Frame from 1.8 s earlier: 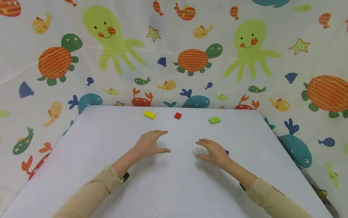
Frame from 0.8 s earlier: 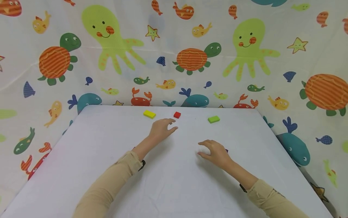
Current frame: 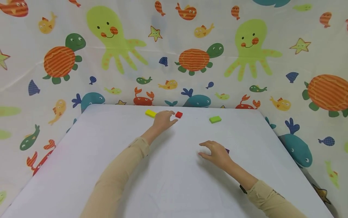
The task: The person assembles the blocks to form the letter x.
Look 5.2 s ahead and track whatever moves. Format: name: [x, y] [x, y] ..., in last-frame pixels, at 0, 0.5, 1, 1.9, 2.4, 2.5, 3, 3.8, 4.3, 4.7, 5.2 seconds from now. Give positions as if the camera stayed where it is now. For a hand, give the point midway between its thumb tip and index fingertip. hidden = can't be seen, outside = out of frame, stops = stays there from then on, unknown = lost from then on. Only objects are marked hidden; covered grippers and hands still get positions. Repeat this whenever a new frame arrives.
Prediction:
small red square block: [179, 114] [179, 114] [179, 114] [179, 114] [179, 116] [179, 116] [176, 116] [171, 115] [170, 118] [172, 126] [175, 131]
left hand: [173, 117] [174, 114] [174, 113] [180, 115] [177, 116] [176, 117] [174, 116] [169, 114] [167, 116] [169, 124] [172, 129]
right hand: [196, 150] [195, 149] [194, 147] [194, 147] [195, 148] [195, 148] [194, 149] [197, 149] [198, 148] [200, 146] [209, 144]

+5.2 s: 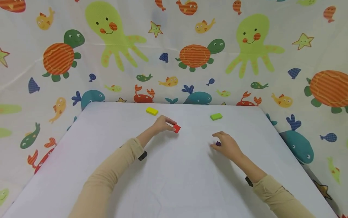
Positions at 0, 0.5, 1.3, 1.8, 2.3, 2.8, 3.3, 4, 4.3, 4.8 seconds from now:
small red square block: [177, 128] [179, 134] [178, 137] stops
dark purple rectangular block: [219, 144] [219, 144] [220, 146] [220, 147] [220, 149] [222, 150] [222, 149] [217, 144] [213, 141] [205, 140]
left hand: [173, 127] [175, 132] [174, 135] [174, 135] [173, 135] [173, 135] [170, 133] [173, 135] stops
right hand: [210, 141] [216, 144] [218, 148] [219, 148] [219, 148] [218, 148] [219, 149] [215, 146] [212, 144] [203, 142]

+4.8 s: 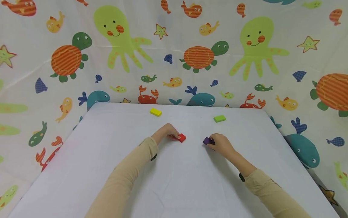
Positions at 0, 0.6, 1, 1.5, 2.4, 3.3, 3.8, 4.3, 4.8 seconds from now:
dark purple rectangular block: [208, 141] [200, 140] [194, 142] [189, 141] [188, 142] stops
right hand: [206, 143] [197, 142] [191, 144] [186, 144] [183, 145] [184, 145] [183, 145] [184, 141] [185, 140]

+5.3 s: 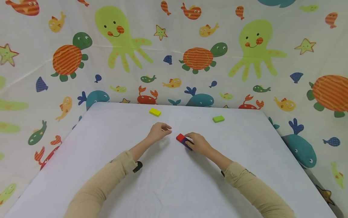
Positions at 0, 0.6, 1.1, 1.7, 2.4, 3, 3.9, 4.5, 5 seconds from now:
bright purple rectangular block: hidden hidden [141, 148] [141, 148] [140, 149] [143, 149] [153, 149] [155, 149] [157, 148]
left hand: [168, 130] [159, 138] [147, 143] [136, 149] [135, 153] [138, 152] [149, 152] [151, 151] [153, 151]

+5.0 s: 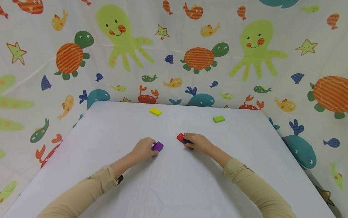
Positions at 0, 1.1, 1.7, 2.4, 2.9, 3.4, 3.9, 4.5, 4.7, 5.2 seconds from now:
bright purple rectangular block: [157, 147] [170, 145] [174, 143] stops
left hand: [153, 150] [166, 147] [169, 145] [171, 145] stops

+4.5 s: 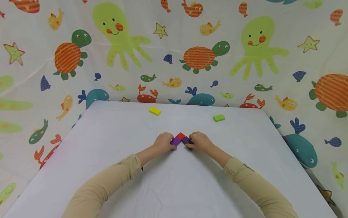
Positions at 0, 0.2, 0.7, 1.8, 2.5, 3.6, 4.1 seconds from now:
left hand: [172, 145] [172, 145] [172, 145] [172, 145] [172, 145] [183, 145] [182, 147]
right hand: [185, 145] [185, 145] [185, 145] [185, 144] [184, 144] [190, 137] [195, 131]

